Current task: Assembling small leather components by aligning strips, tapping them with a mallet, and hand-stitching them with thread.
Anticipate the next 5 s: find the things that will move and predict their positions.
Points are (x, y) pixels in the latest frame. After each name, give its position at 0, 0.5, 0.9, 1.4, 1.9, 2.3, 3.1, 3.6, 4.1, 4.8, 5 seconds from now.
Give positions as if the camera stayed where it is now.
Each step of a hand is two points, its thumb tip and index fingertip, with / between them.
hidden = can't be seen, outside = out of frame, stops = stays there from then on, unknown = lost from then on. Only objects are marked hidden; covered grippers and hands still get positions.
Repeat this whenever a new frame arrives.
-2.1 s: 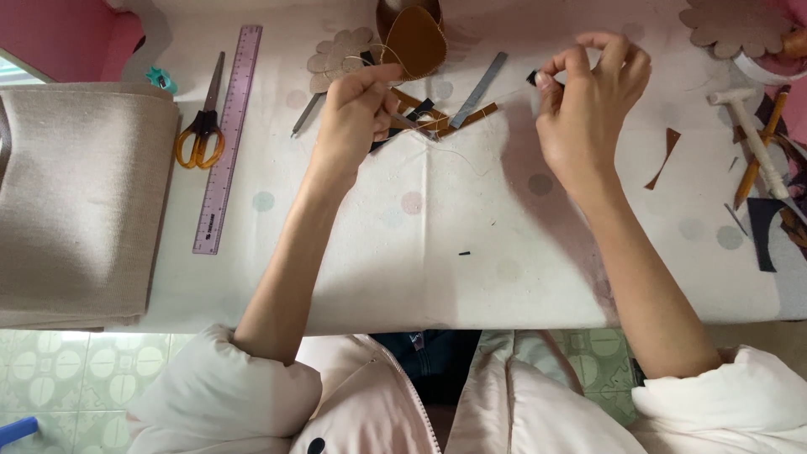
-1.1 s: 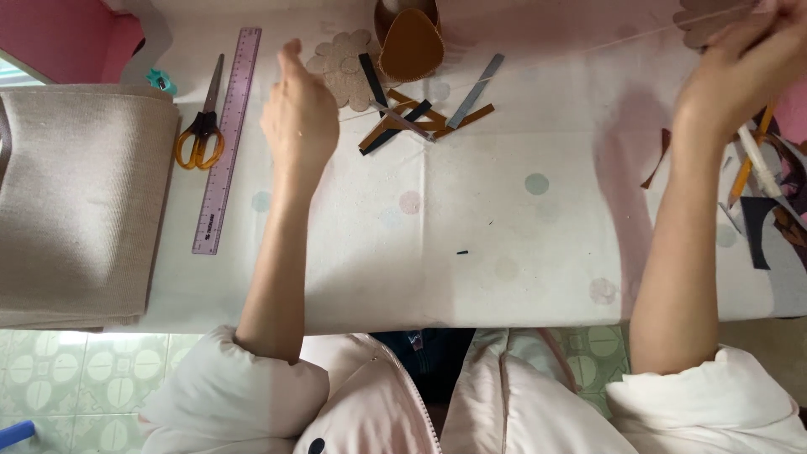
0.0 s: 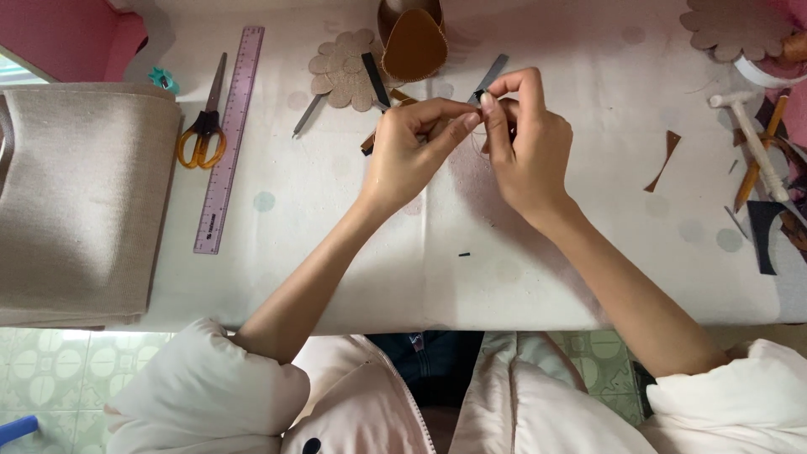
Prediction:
black leather strips: (483, 100) (472, 105) (472, 103) (643, 17) (662, 12) (672, 16) (643, 59) (627, 74) (521, 115) (496, 138) (495, 138)
needle and thread: (477, 119) (461, 111) (463, 116) (419, 31) (401, 14) (374, 26) (371, 38) (362, 38) (399, 65) (469, 116) (469, 115)
left hand: (474, 117)/(481, 117) (469, 115)/(454, 118) (464, 118)/(454, 131) (347, 48)/(351, 52) (231, 24)/(230, 38) (179, 37)/(187, 75) (179, 51)/(183, 77) (157, 44)/(169, 55) (368, 91)/(385, 51) (457, 122)/(465, 121) (458, 121)/(466, 123)
right hand: (487, 96)/(494, 99) (478, 103)/(482, 105) (484, 100)/(486, 103) (656, 13)/(649, 20) (678, 11)/(672, 17) (688, 15)/(683, 21) (658, 26)/(666, 29) (644, 30)/(645, 32) (519, 85)/(513, 78) (486, 99)/(486, 115) (487, 101)/(486, 118)

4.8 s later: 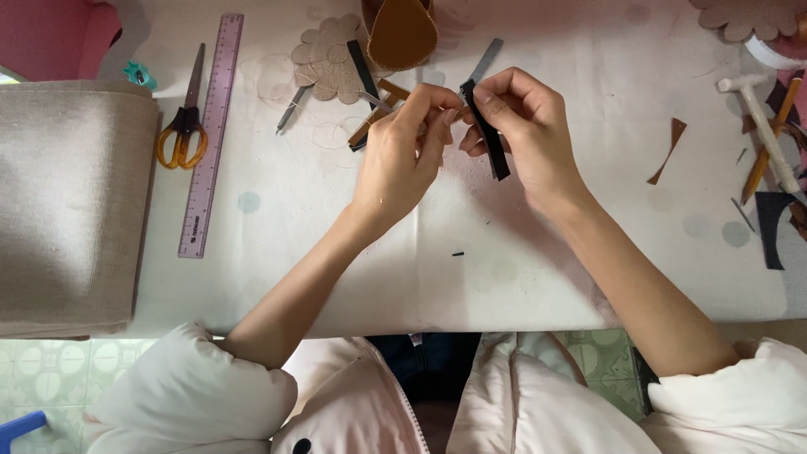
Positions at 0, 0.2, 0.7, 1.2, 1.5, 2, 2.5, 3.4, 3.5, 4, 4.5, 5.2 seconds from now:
black leather strips: (488, 131) (487, 132) (487, 135) (485, 137) (483, 139) (491, 128) (490, 123) (485, 127) (482, 124) (480, 119) (468, 94) (470, 117)
left hand: (446, 116)/(455, 114) (447, 114)/(455, 117) (442, 113)/(452, 120) (442, 114)/(452, 122) (449, 114)/(454, 118) (434, 111)/(454, 96) (447, 107)/(456, 113) (439, 110)/(450, 115) (441, 111)/(450, 116) (443, 113)/(452, 120) (441, 114)/(450, 120) (441, 116)/(444, 123)
right hand: (477, 90)/(478, 106) (477, 92)/(477, 109) (474, 96)/(474, 112) (471, 96)/(474, 114) (470, 101)/(472, 112) (481, 91)/(474, 90) (480, 87)/(480, 91) (472, 92)/(475, 82) (475, 91)/(477, 80) (479, 91)/(481, 79) (475, 96)/(476, 84) (461, 107)/(462, 100)

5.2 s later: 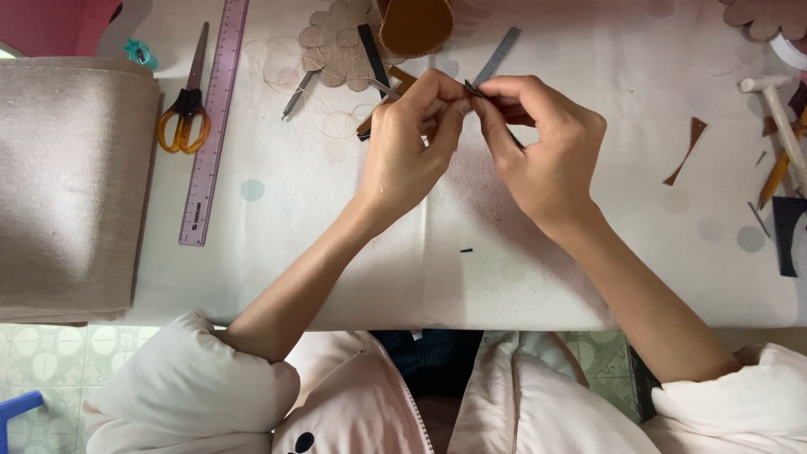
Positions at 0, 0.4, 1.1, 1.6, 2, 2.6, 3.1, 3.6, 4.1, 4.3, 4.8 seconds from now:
black leather strips: (489, 108) (508, 119) (517, 131) (508, 129) (507, 123) (505, 117) (565, 50) outside outside outside (484, 47)
needle and thread: (468, 97) (479, 95) (482, 90) (481, 93) (479, 87) (473, 80) (408, 89) (349, 97) (352, 116) (295, 173) (361, 111)
left hand: (458, 106)/(462, 114) (466, 103)/(468, 112) (466, 101)/(473, 107) (464, 100)/(469, 109) (460, 100)/(459, 112) (472, 91)/(474, 77) (518, 89)/(524, 81) (142, 116)/(153, 124) outside (188, 59)/(204, 29) (429, 68)/(438, 62)
right hand: (481, 97)/(483, 89) (498, 78)/(497, 81) (501, 84)/(489, 87) (492, 86)/(488, 101) (497, 82)/(492, 83) (495, 79)/(492, 75) (496, 72)/(491, 62) outside outside outside (488, 43)/(489, 44)

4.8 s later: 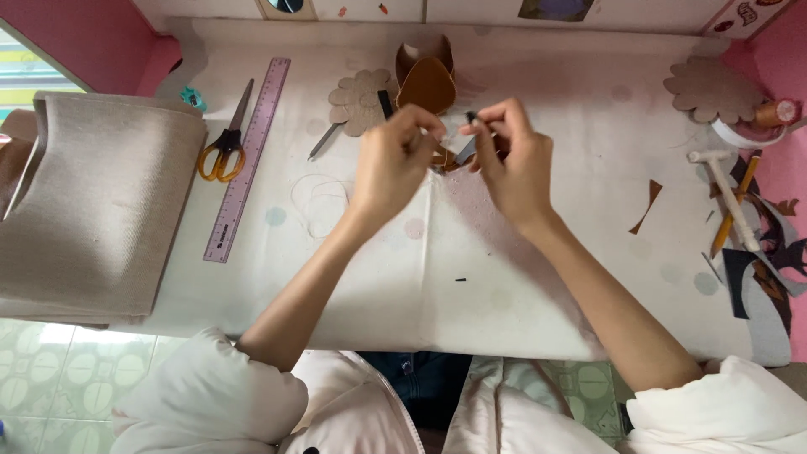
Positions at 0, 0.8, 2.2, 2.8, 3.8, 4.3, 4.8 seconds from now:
black leather strips: (475, 124) (519, 125) (474, 155) (478, 150) (488, 149) (487, 159) (467, 169)
needle and thread: (378, 164) (369, 83) (329, 206) stops
left hand: (434, 135)/(441, 132) (302, 81)/(307, 92) (448, 145)/(449, 142) (426, 153)/(417, 170) (417, 163)/(404, 173) (434, 138)/(432, 144) (443, 143)/(441, 149)
right hand: (478, 121)/(479, 122) (528, 95)/(531, 102) (470, 130)/(469, 137) (477, 126)/(479, 129) (487, 121)/(492, 125) (475, 127)/(477, 131) (451, 146)/(440, 144)

